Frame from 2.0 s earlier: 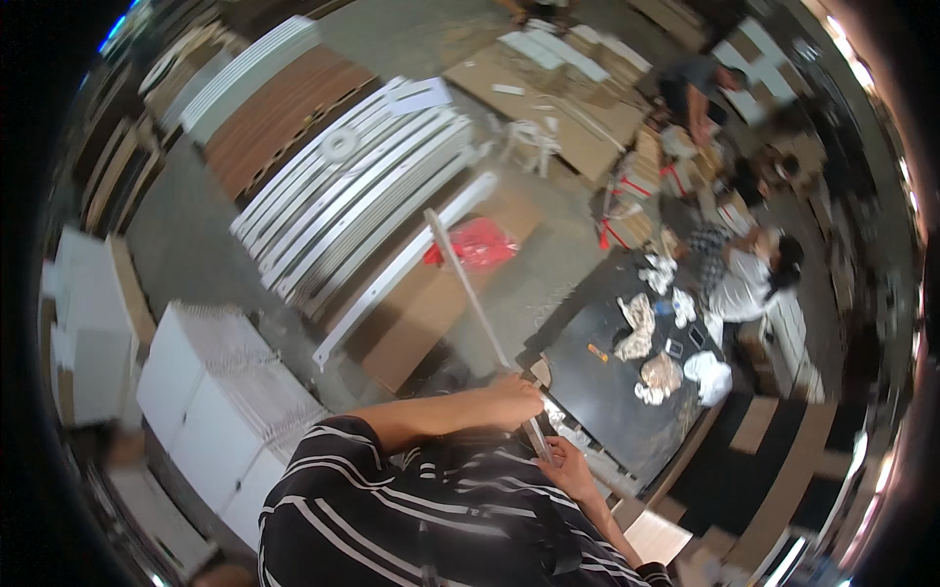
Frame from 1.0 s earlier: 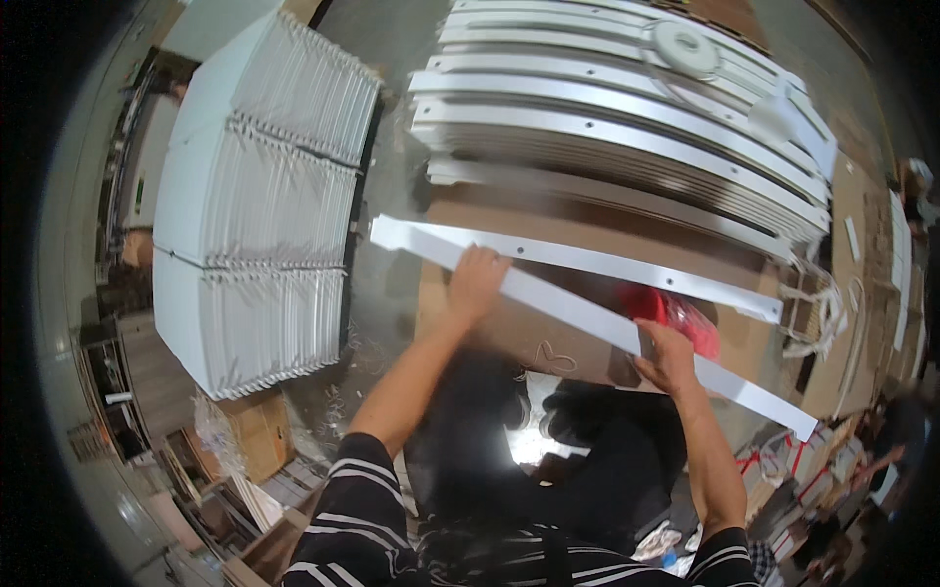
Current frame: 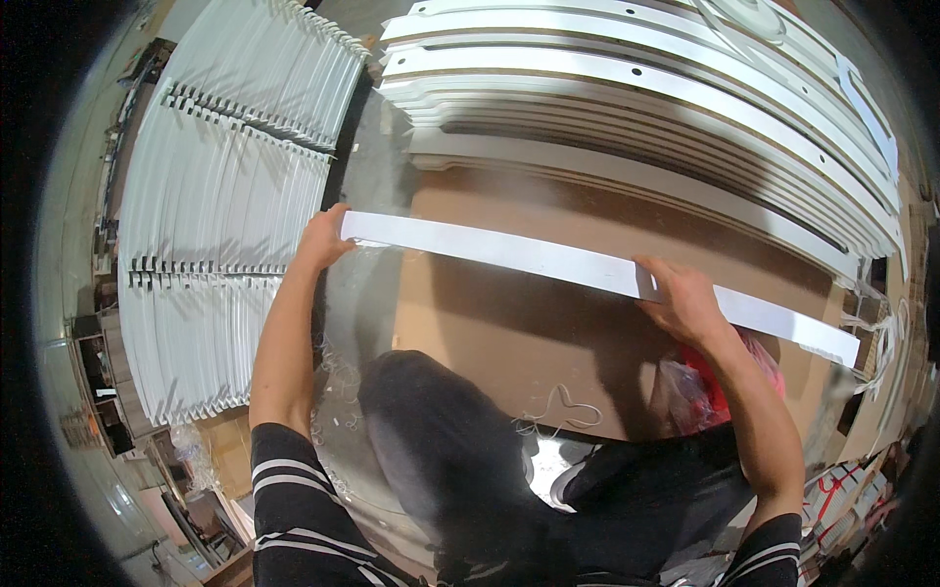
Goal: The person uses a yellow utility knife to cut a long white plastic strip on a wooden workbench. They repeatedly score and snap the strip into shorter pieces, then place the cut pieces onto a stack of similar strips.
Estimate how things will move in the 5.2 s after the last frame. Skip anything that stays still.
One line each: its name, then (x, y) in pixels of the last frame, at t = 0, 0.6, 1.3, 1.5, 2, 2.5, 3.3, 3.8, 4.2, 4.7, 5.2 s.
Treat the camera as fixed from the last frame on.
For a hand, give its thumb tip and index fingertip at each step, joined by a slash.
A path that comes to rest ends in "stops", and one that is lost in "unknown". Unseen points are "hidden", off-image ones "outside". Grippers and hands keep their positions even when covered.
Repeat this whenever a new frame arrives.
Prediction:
long white strip: (609, 273) (673, 288) stops
long white strip: (654, 181) (654, 181) (654, 181) (673, 189) (724, 204) (785, 515) outside outside outside outside outside
left hand: (351, 246)/(347, 209) (326, 236)/(329, 204) (367, 339)/(368, 301) (412, 398)/(422, 377) (435, 354)/(439, 335) (492, 518)/(503, 475) outside outside outside outside outside
right hand: (647, 303)/(640, 260) (613, 289)/(616, 268) (679, 204)/(686, 185) (691, 197)/(691, 191) (710, 203)/(716, 186) (762, 570)/(819, 503) outside outside outside outside outside

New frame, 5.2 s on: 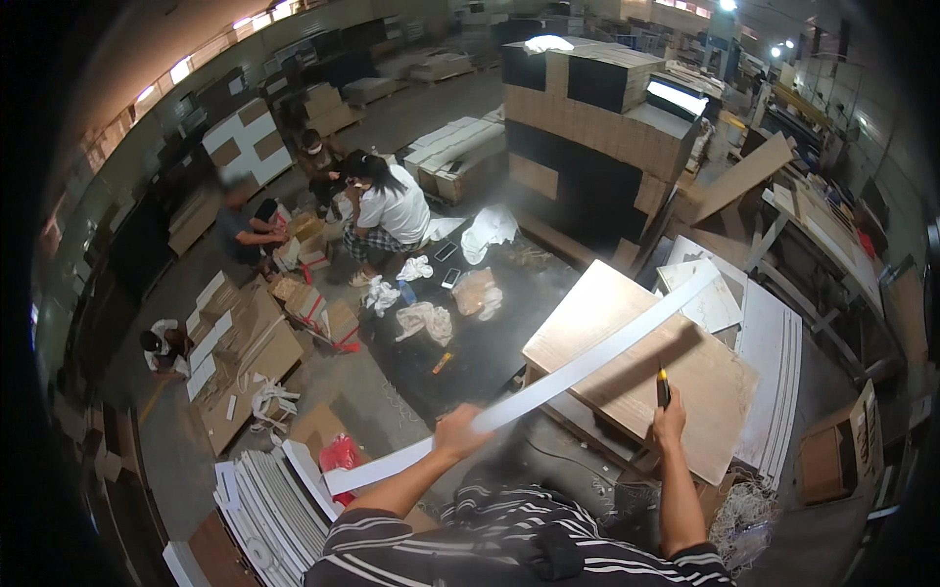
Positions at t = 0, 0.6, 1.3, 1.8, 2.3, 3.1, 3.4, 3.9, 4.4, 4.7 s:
long white strip: (536, 393) (628, 382) (628, 369) (611, 376) (629, 383) (624, 390) (626, 389) (628, 390) (634, 385) (634, 385)
yellow utility knife: (662, 389) (638, 551) (600, 509) (546, 519) (532, 501) (498, 424) (500, 428) (501, 425) (519, 426) (519, 422)
left hand: (493, 428)/(483, 415) (614, 390)/(606, 377) (613, 369)/(605, 365) (544, 409)/(571, 384) (600, 411)/(622, 383) (605, 412)/(627, 385) (603, 413)/(626, 385) (604, 413)/(628, 386) (615, 406)/(635, 379) (614, 404)/(636, 379)
right hand: (662, 411)/(670, 390) (613, 556)/(627, 553) (589, 526)/(597, 520) (532, 531)/(543, 527) (536, 521)/(541, 518) (511, 481)/(522, 460) (506, 479)/(519, 461) (504, 472)/(518, 456) (523, 474)/(536, 459) (521, 464)/(532, 450)

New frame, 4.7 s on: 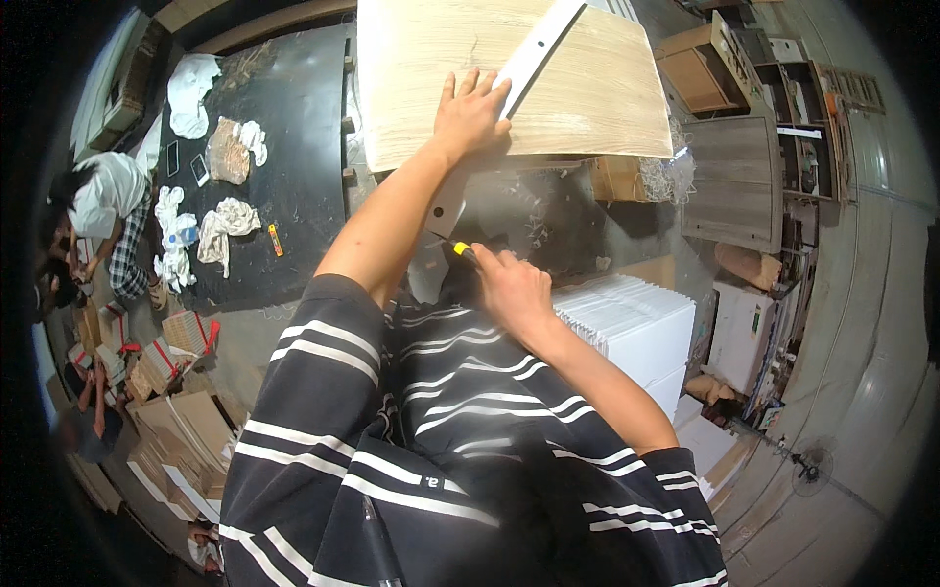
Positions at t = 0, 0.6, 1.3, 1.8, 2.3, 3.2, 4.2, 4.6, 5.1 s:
long white strip: (508, 88) (512, 82) (512, 73) (528, 82) (531, 83) (526, 83) stops
yellow utility knife: (466, 252) (459, 249) (516, 280) (553, 288) (532, 277) (508, 277) (519, 267) (516, 233) (519, 239)
left hand: (501, 121)/(506, 80) (494, 118)/(505, 83) (502, 111)/(511, 84) (490, 250)/(501, 208) (495, 230)/(506, 205) (486, 210)/(489, 224) (487, 218)/(487, 229) (474, 221)/(477, 229) (475, 228)/(472, 236)
right hand: (484, 270)/(478, 246) (473, 269)/(472, 245) (513, 289)/(520, 274) (545, 296)/(544, 289) (525, 287)/(538, 270) (499, 298)/(516, 270) (513, 281)/(527, 260) (515, 250)/(523, 227) (522, 257)/(526, 233)

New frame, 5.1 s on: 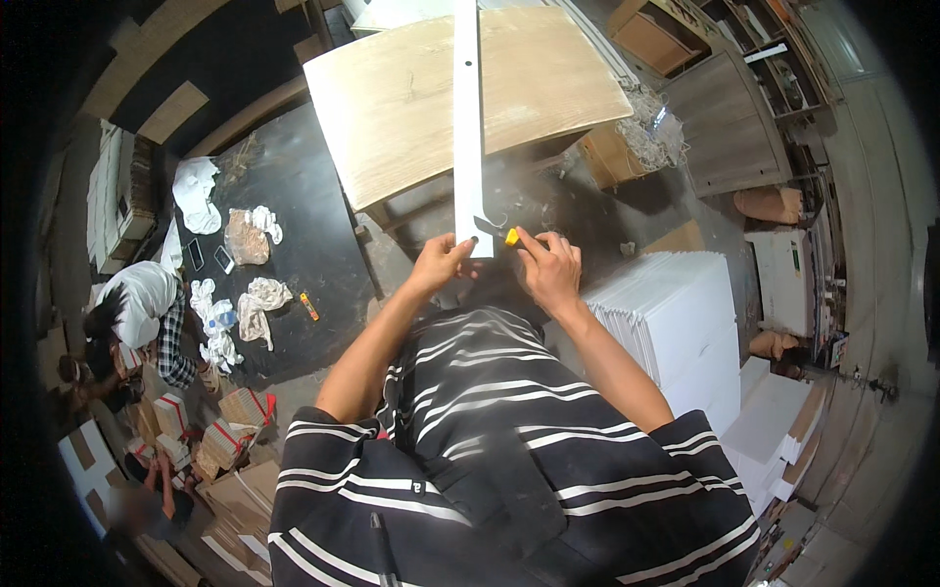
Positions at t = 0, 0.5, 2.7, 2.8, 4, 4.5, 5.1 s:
long white strip: (467, 100) (461, 103) (448, 101) (449, 103) (427, 138) (417, 148) (406, 164)
yellow utility knife: (514, 238) (494, 219) (478, 213) (475, 205) (459, 90) (473, 68) (483, 59)
left hand: (472, 240)/(474, 249) (468, 244)/(470, 253) (444, 208)/(449, 219) (445, 210)/(448, 218) (392, 290)/(390, 291) (339, 375)/(343, 370) (318, 397)/(317, 398)
right hand: (523, 253)/(519, 230) (506, 232)/(498, 210) (480, 230)/(482, 206) (477, 223)/(479, 199) (458, 104)/(465, 89) (471, 79)/(481, 67) (482, 70)/(490, 58)

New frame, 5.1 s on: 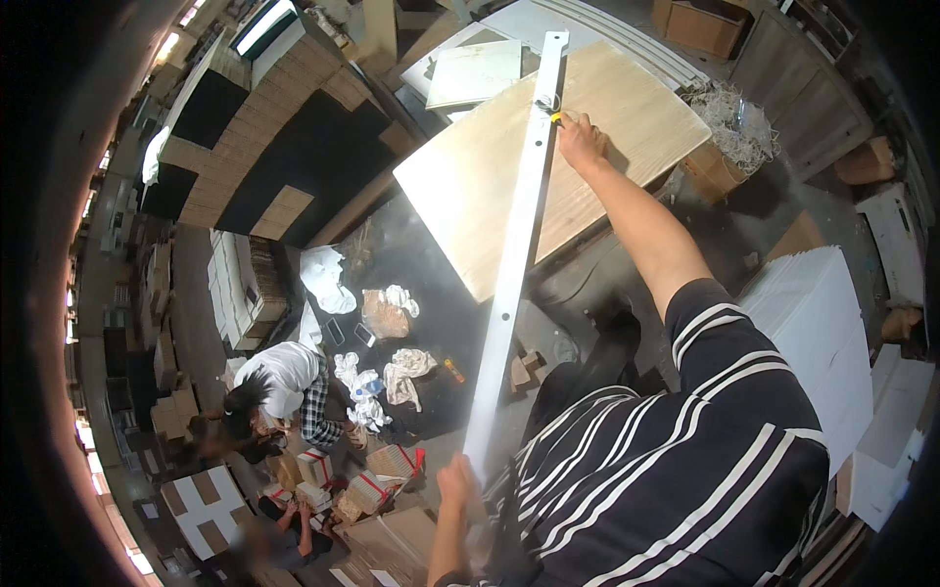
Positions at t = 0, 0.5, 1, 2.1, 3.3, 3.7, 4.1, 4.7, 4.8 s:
long white strip: (520, 235) (530, 220) (527, 232) (519, 327) (535, 243) (573, 219) (588, 199) stops
yellow utility knife: (557, 117) (567, 110) (573, 121) (612, 124) (664, 147) (668, 147) (664, 148) stops
left hand: (464, 456)/(463, 457) (511, 375)/(478, 348) (502, 386)/(478, 364) (469, 476)/(457, 455) (587, 248)/(585, 202) (630, 209)/(632, 169) (649, 179)/(653, 159) (647, 146)/(649, 125) (648, 146)/(650, 125)
right hand: (560, 128)/(563, 114) (567, 120)/(570, 106) (573, 134)/(575, 118) (612, 136)/(617, 122) (662, 156)/(667, 140) (665, 160)/(673, 145) (663, 158)/(671, 145) (656, 164)/(668, 146) (656, 165)/(667, 146)

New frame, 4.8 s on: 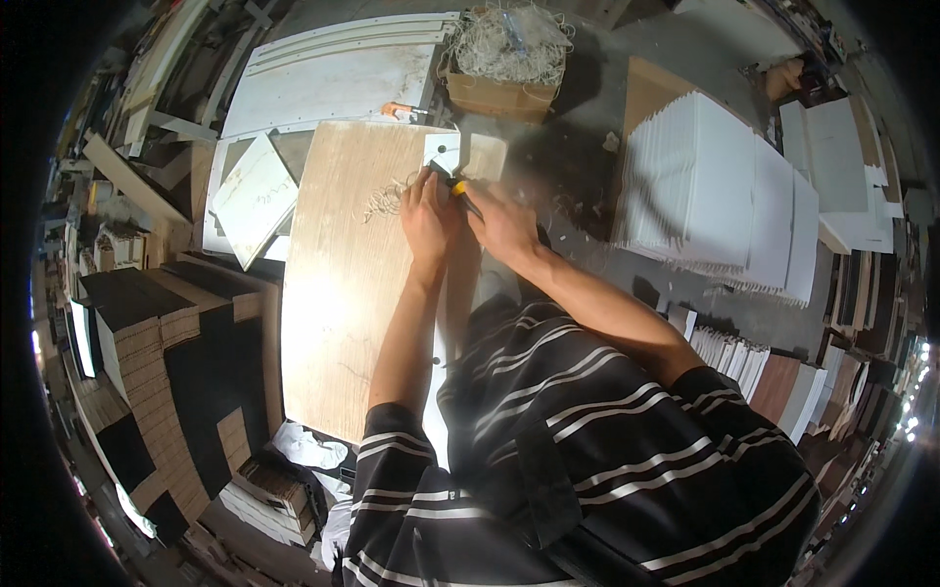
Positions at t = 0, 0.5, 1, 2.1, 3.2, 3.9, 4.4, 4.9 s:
yellow utility knife: (463, 191) (463, 187) (468, 181) (468, 190) (474, 188) (475, 181) (481, 171) (479, 171)
right hand: (469, 213)/(467, 181) (470, 211)/(468, 179) (478, 204)/(475, 177) (473, 209)/(473, 181) (482, 208)/(480, 182) (483, 202)/(483, 177) (495, 185)/(489, 162) (488, 185)/(488, 163)

